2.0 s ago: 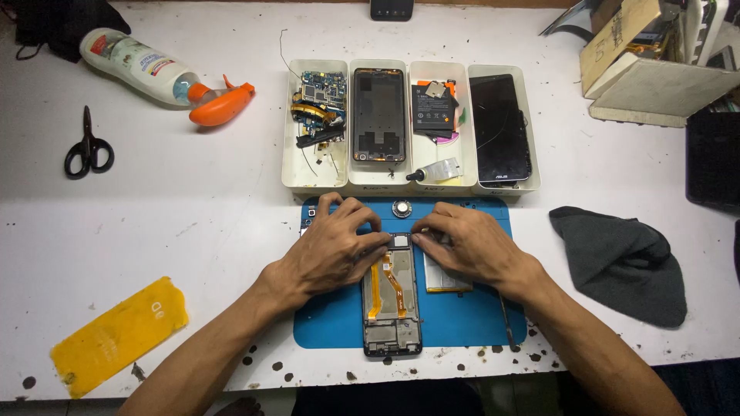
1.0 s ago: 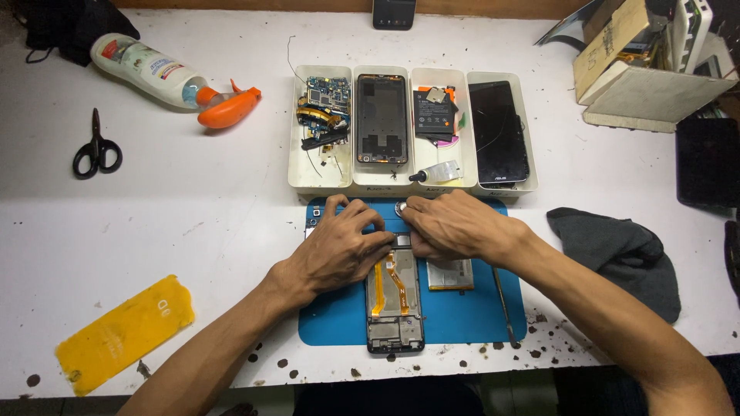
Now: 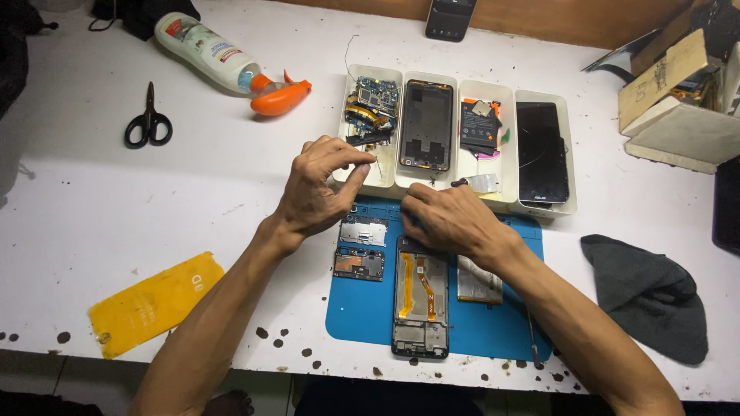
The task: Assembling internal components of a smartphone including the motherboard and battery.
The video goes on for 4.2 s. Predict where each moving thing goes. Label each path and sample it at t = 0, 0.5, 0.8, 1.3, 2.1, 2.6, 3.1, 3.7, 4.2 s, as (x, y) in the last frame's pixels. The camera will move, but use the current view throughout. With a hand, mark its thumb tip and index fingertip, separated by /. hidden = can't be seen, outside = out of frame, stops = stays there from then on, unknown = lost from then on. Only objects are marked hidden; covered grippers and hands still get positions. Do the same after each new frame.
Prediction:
small precision screwdriver: hidden hidden (473, 195) (488, 214) (471, 224) (481, 228) (483, 230) (485, 225) (475, 226)
left hand: (365, 164)/(377, 161) (364, 166)/(377, 163) (384, 190)/(392, 179) (437, 251)/(440, 224) (439, 251)/(439, 225) (439, 252)/(440, 225) (440, 251)/(440, 225) (440, 252)/(438, 226) (440, 257)/(443, 225)
right hand: (407, 218)/(413, 213) (411, 213)/(411, 210) (478, 196)/(464, 188) (489, 218)/(488, 205) (471, 226)/(465, 226) (480, 229)/(472, 223) (487, 235)/(476, 228) (492, 227)/(480, 219) (477, 233)/(470, 222)

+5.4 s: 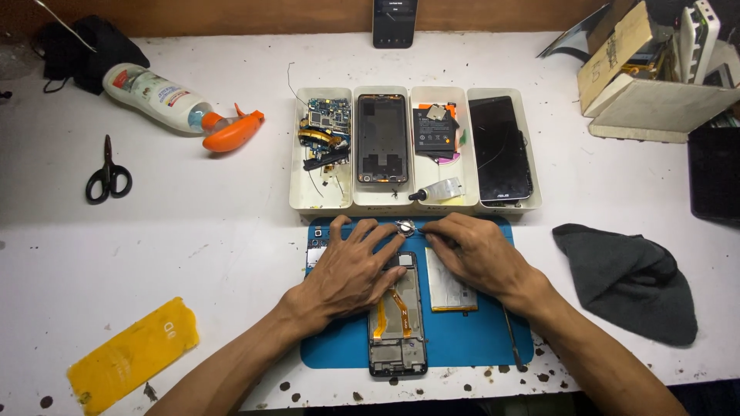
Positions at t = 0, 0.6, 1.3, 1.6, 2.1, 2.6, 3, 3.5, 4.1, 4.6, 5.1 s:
small precision screwdriver: (427, 233) (436, 239) (427, 243) (425, 243) (424, 244) (422, 248) (421, 249) (415, 251) (412, 249) (412, 250) (418, 254)
left hand: (400, 267)/(403, 240) (400, 269)/(400, 241) (375, 282)/(379, 266) stops
right hand: (429, 234)/(419, 229) (430, 238)/(425, 234) (425, 241)/(424, 235) (424, 241)/(422, 236) (423, 244)/(421, 239) (424, 247)/(422, 240) (428, 247)/(421, 240) (422, 256)/(408, 240) (419, 256)/(403, 241) stops

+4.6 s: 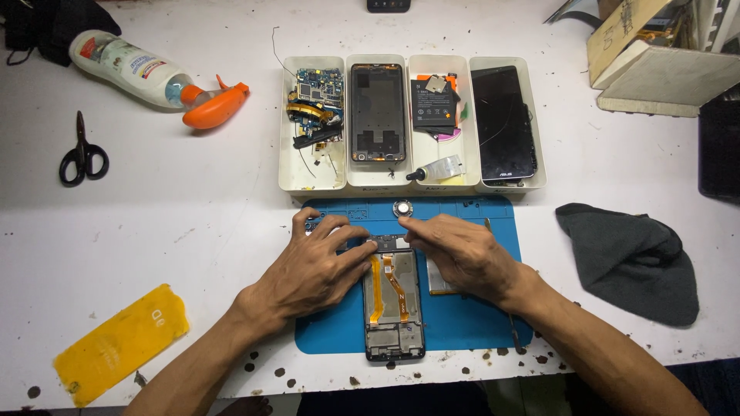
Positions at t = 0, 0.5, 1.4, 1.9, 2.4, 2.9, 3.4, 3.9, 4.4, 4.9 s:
left hand: (369, 264)/(374, 250) (369, 263)/(374, 249) (368, 264)/(373, 250) (369, 265)/(374, 251) (369, 266)/(375, 250) (367, 265)/(374, 249) (369, 265)/(373, 250) (370, 265)/(374, 250) (369, 267)/(374, 250) (355, 250)/(360, 234)
right hand: (416, 239)/(397, 219) (415, 242)/(402, 219) (418, 243)/(408, 217) (416, 249)/(406, 236) (423, 243)/(408, 240) (421, 244)/(406, 235) (420, 245)/(410, 237) (421, 242)/(405, 234) (426, 242)/(412, 235) (425, 245)/(411, 238)

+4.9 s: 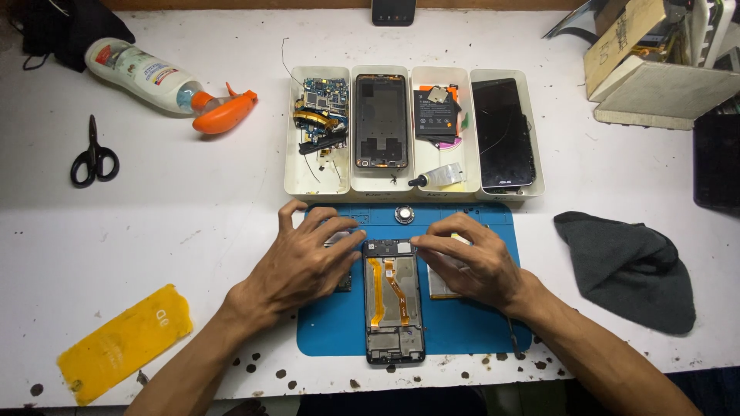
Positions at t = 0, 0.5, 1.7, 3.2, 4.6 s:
left hand: (358, 253)/(363, 238) (347, 244)/(353, 232) (352, 248)/(354, 238) (337, 259)/(318, 284) (351, 259)/(359, 261)

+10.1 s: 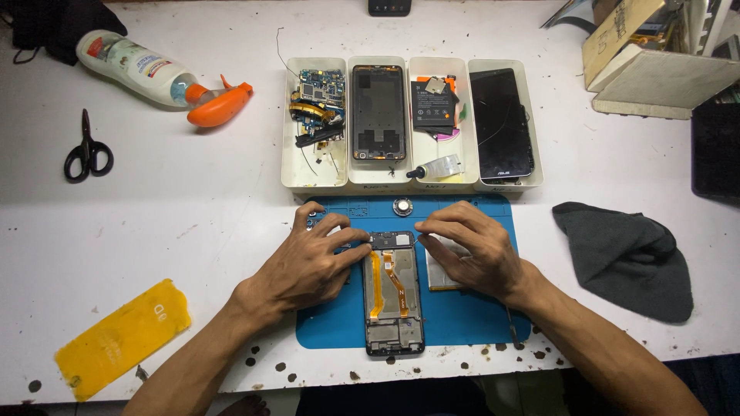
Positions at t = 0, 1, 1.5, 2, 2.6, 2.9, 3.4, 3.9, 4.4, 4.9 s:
small precision screwdriver: (421, 235) (427, 227) (419, 237) (420, 238) (419, 238) (419, 238) (425, 235) (396, 225) (371, 215) (380, 213)
left hand: (348, 260)/(368, 252) (349, 260)/(368, 253) (348, 260)/(368, 252) (347, 259)/(367, 251) (293, 209)/(317, 202) (282, 204)/(308, 196) (283, 205)/(310, 197) (296, 211)/(316, 203) (342, 238)/(348, 214) (351, 239)/(347, 216)
right hand: (423, 236)/(415, 231) (426, 226)/(421, 216) (422, 239)/(412, 233) (424, 240)/(413, 232) (424, 240)/(413, 232) (420, 245)/(411, 233) (427, 236)/(417, 225) (407, 228)/(402, 222) (382, 220)/(375, 216) (389, 216)/(383, 208)

